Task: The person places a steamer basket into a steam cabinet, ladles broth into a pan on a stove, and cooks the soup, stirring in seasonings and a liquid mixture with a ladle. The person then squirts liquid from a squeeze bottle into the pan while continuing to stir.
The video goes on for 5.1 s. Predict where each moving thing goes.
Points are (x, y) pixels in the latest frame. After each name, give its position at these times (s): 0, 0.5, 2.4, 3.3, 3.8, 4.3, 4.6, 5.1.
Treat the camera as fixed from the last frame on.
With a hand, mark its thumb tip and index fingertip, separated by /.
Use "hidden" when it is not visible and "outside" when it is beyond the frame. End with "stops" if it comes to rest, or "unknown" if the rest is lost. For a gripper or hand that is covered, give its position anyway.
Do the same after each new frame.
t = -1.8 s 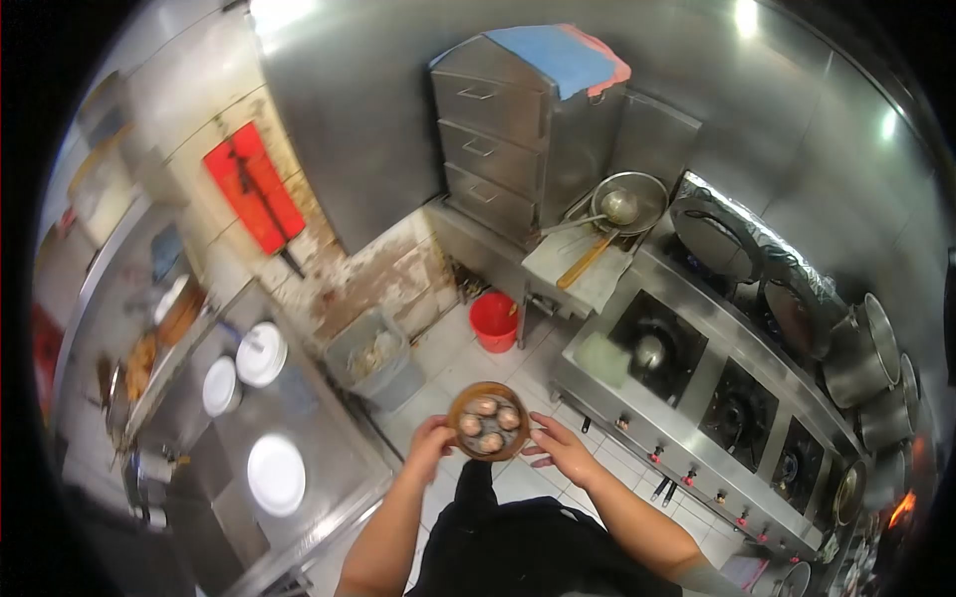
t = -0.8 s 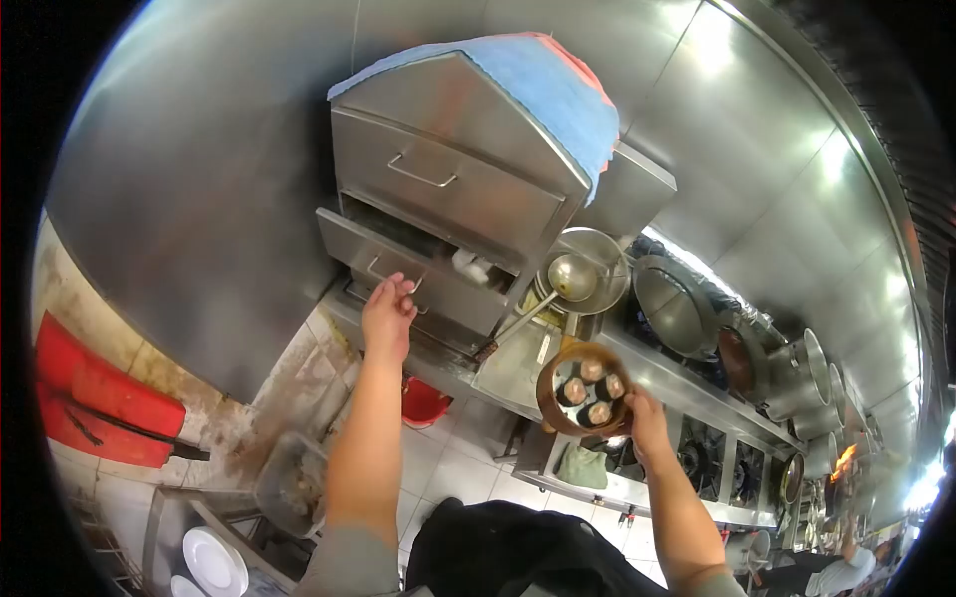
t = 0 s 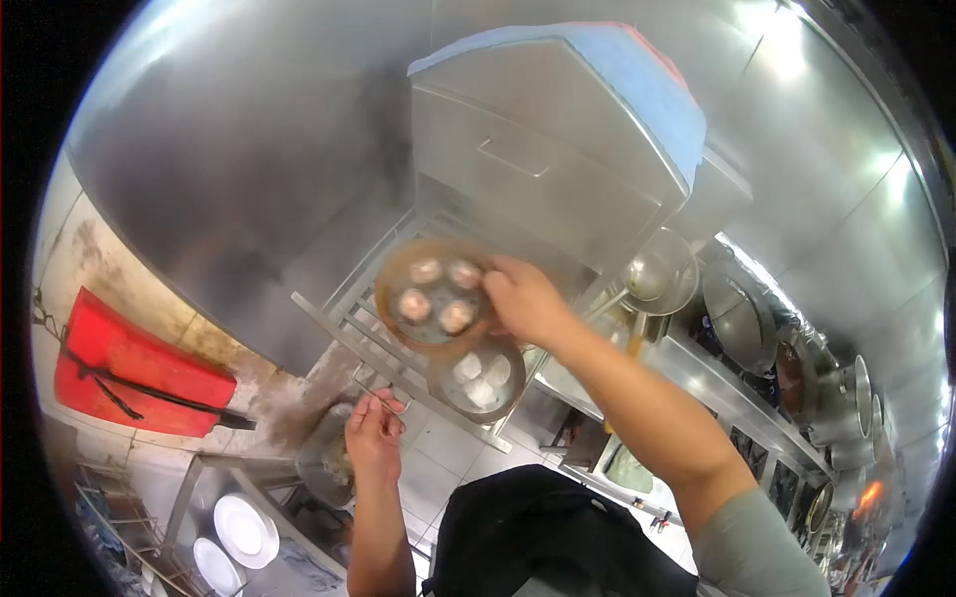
bamboo steamer basket with pink dumplings: (438, 296) (396, 316) hidden hidden hidden hidden hidden hidden
steel steam cabinet drawer: (396, 369) (424, 368) hidden hidden hidden hidden hidden hidden
left hand: (373, 395)/(383, 389) (371, 392)/(381, 383) (596, 488)/(589, 479) (753, 552)/(748, 552) (798, 549)/(790, 541) (805, 544)/(800, 550) (805, 548)/(801, 549) (795, 556)/(791, 556)
right hand: (492, 270)/(485, 270) (421, 302)/(425, 290) outside outside outside (765, 570)/(764, 572) outside outside

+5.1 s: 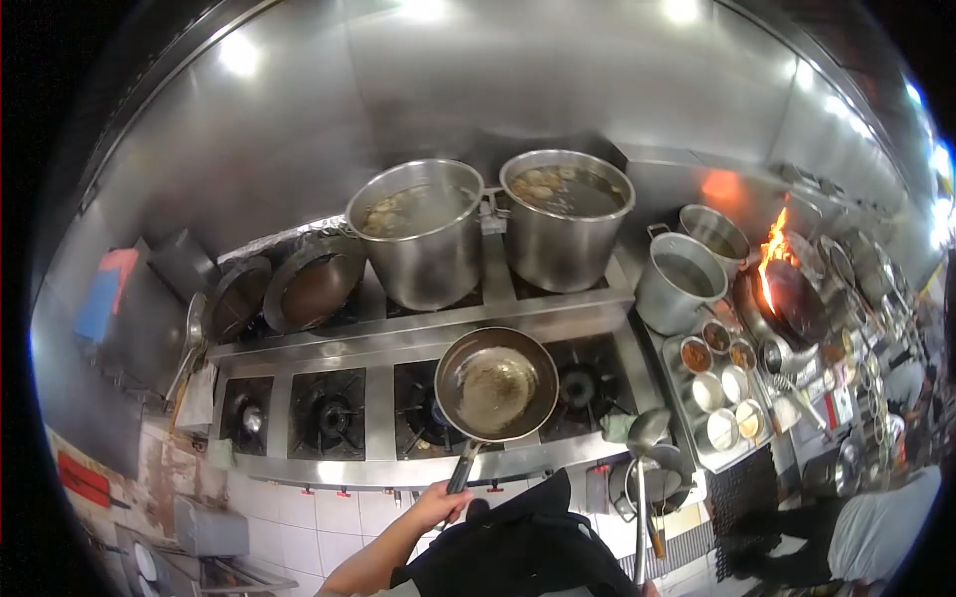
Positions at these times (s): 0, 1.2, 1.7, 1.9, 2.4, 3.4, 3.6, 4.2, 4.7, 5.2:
frying pan with black handle: (496, 385) (372, 371) (404, 315) (405, 303) (404, 333) (386, 353) (382, 350) (394, 310) (416, 368) (425, 398)
steel ladle with wooden handle: (641, 485) (423, 224) (398, 233) (397, 259) (447, 377) (414, 228) (415, 226) (397, 255) (450, 413) (481, 437)
left hand: (472, 491)/(467, 493) (360, 478)/(356, 483) (364, 427)/(360, 437) (360, 418)/(359, 429) (366, 438)/(363, 449) (363, 457)/(360, 466) (362, 453)/(360, 465) (358, 427)/(358, 436) (386, 471)/(383, 476) (409, 492)/(404, 493)
right hand: (626, 584)/(633, 576) (426, 210)/(428, 215) (417, 225)/(413, 240) (430, 271)/(418, 289) (467, 466)/(482, 426) (414, 226)/(421, 227) (417, 215)/(423, 223) (439, 272)/(429, 278) (488, 477)/(491, 448) (517, 482)/(512, 454)

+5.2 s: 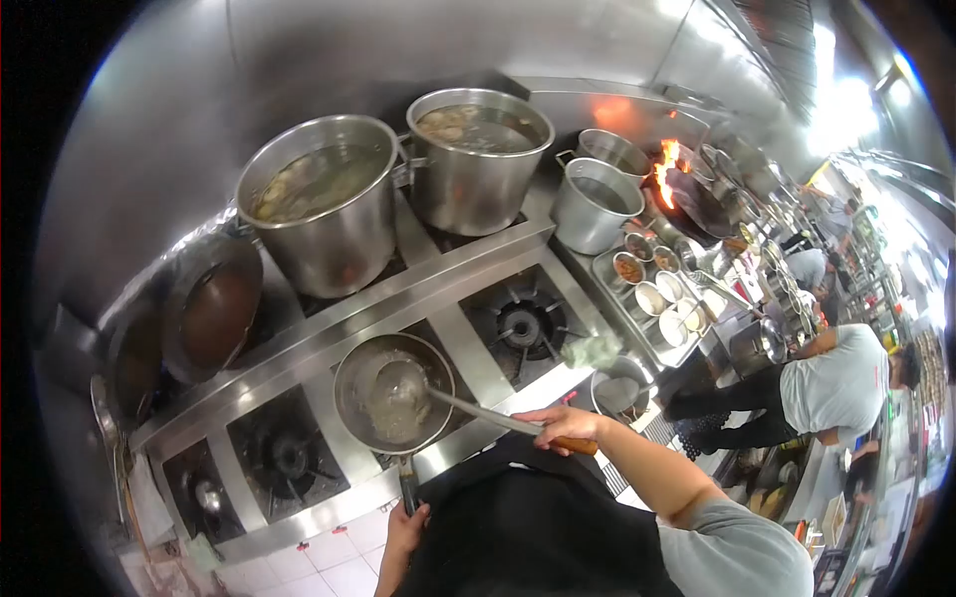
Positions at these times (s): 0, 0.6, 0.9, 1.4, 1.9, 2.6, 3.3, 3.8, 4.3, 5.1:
steel ladle with wooden handle: (478, 410) (468, 377) stops
aluminum pot with two handles: (595, 206) (595, 206) (595, 206) (586, 212) (591, 206) (613, 204) (533, 224) (447, 180) (454, 175) (464, 155)
left hand: (427, 500)/(422, 504) (362, 483)/(347, 483) (374, 382)/(358, 374) (563, 229)/(556, 215) (561, 197)/(556, 194) (573, 224)/(564, 226) (484, 287)/(467, 285) (339, 222)/(315, 230) (315, 199)/(299, 214) (306, 200)/(294, 220)
right hand: (542, 439)/(516, 414) (575, 292)/(568, 290) (647, 221)/(638, 222) (641, 198)/(638, 205) (634, 184)/(633, 195) (652, 171)/(651, 184) (576, 153)/(580, 167) (472, 82)/(487, 93) (457, 79)/(479, 73) (466, 62)/(470, 66)

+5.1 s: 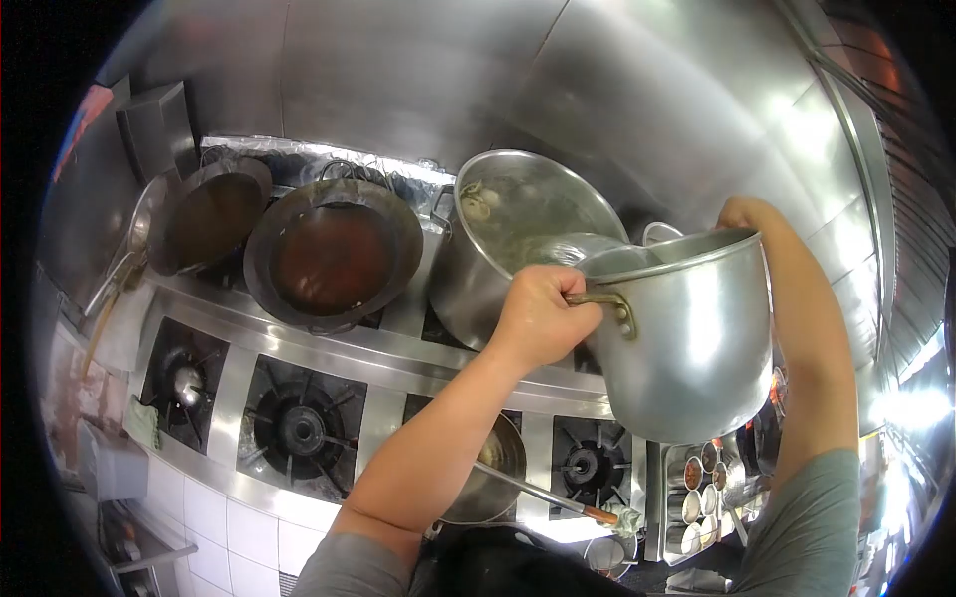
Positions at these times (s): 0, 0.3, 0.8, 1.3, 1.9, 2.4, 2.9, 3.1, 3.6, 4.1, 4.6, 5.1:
aluminum pot with two handles: (683, 331) (682, 325) (681, 317) (679, 325) (674, 377) (731, 402) (761, 357) (764, 347) (765, 331) (776, 312) (797, 338) (772, 488)
left hand: (588, 306)/(561, 313) (582, 305)/(559, 314) (575, 306)/(552, 317) (577, 307)/(556, 315) (629, 379)/(614, 373) (711, 385)/(700, 377) (734, 349)/(725, 352) (723, 344)/(716, 351) (719, 344)/(710, 351) (726, 347)/(724, 352) (737, 359)/(729, 364) (656, 538)/(647, 541)
right hand: (722, 235)/(720, 238) (716, 224)/(721, 226) (715, 212)/(720, 214) (722, 221)/(724, 221) (723, 298)/(730, 314) (779, 345)/(776, 344) (794, 274)/(794, 277) (793, 253)/(794, 256) (787, 224)/(788, 227) (791, 189)/(789, 191) (846, 224)/(840, 221) (906, 394)/(898, 355)

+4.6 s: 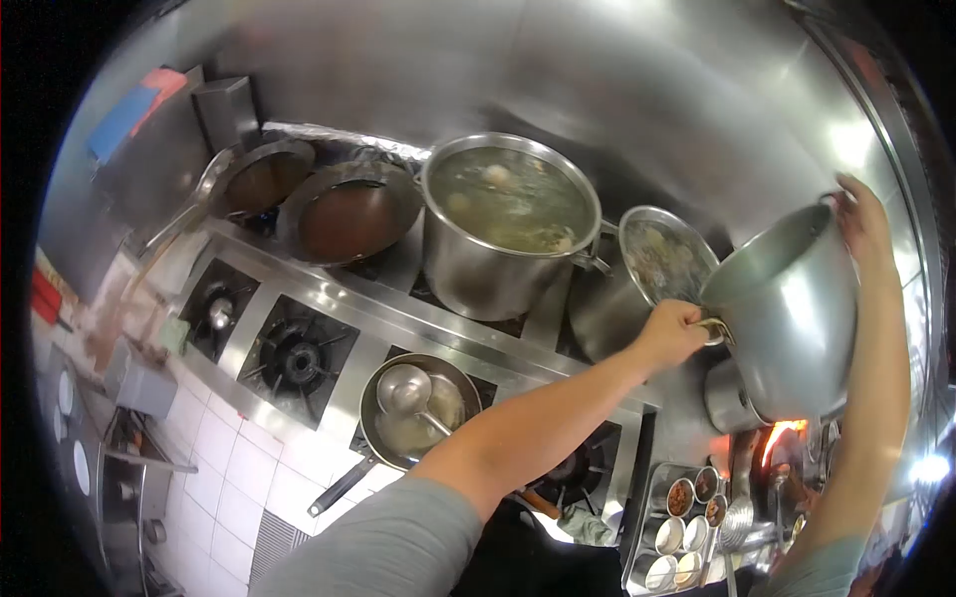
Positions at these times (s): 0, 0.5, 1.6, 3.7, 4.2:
aluminum pot with two handles: (784, 313) (626, 451) hidden hidden hidden
left hand: (700, 333)/(687, 337) (435, 444)/(414, 434) unknown
right hand: (843, 172)/(839, 173) (924, 339)/(902, 278) (156, 554)/(154, 539) unknown

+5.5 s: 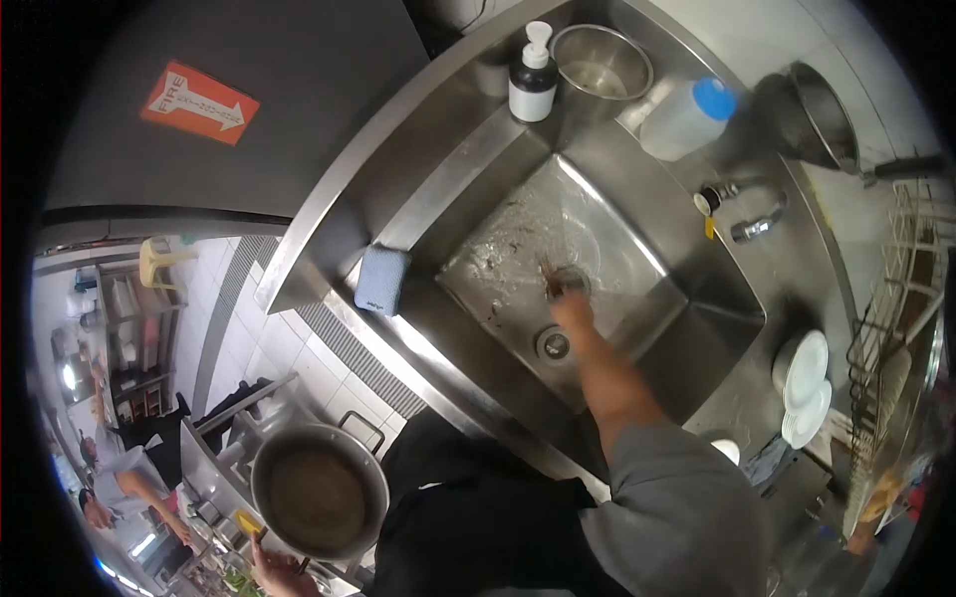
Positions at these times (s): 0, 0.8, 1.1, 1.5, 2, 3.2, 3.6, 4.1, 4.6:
aluminum pot with two handles: (318, 491) (302, 560) outside (492, 595) (617, 294) (608, 248) (537, 380) hidden hidden
bamboo wok brush: (554, 284) (851, 291) (887, 276) (887, 276) (887, 276) (887, 276) hidden hidden hidden
left hand: (253, 542)/(249, 528) (235, 565)/(237, 549) outside/(194, 580) outside (438, 409)/(417, 350) (370, 539)/(361, 528) (468, 583)/(463, 578) outside outside
right hand: (558, 299)/(566, 288) (813, 496)/(891, 469) unknown

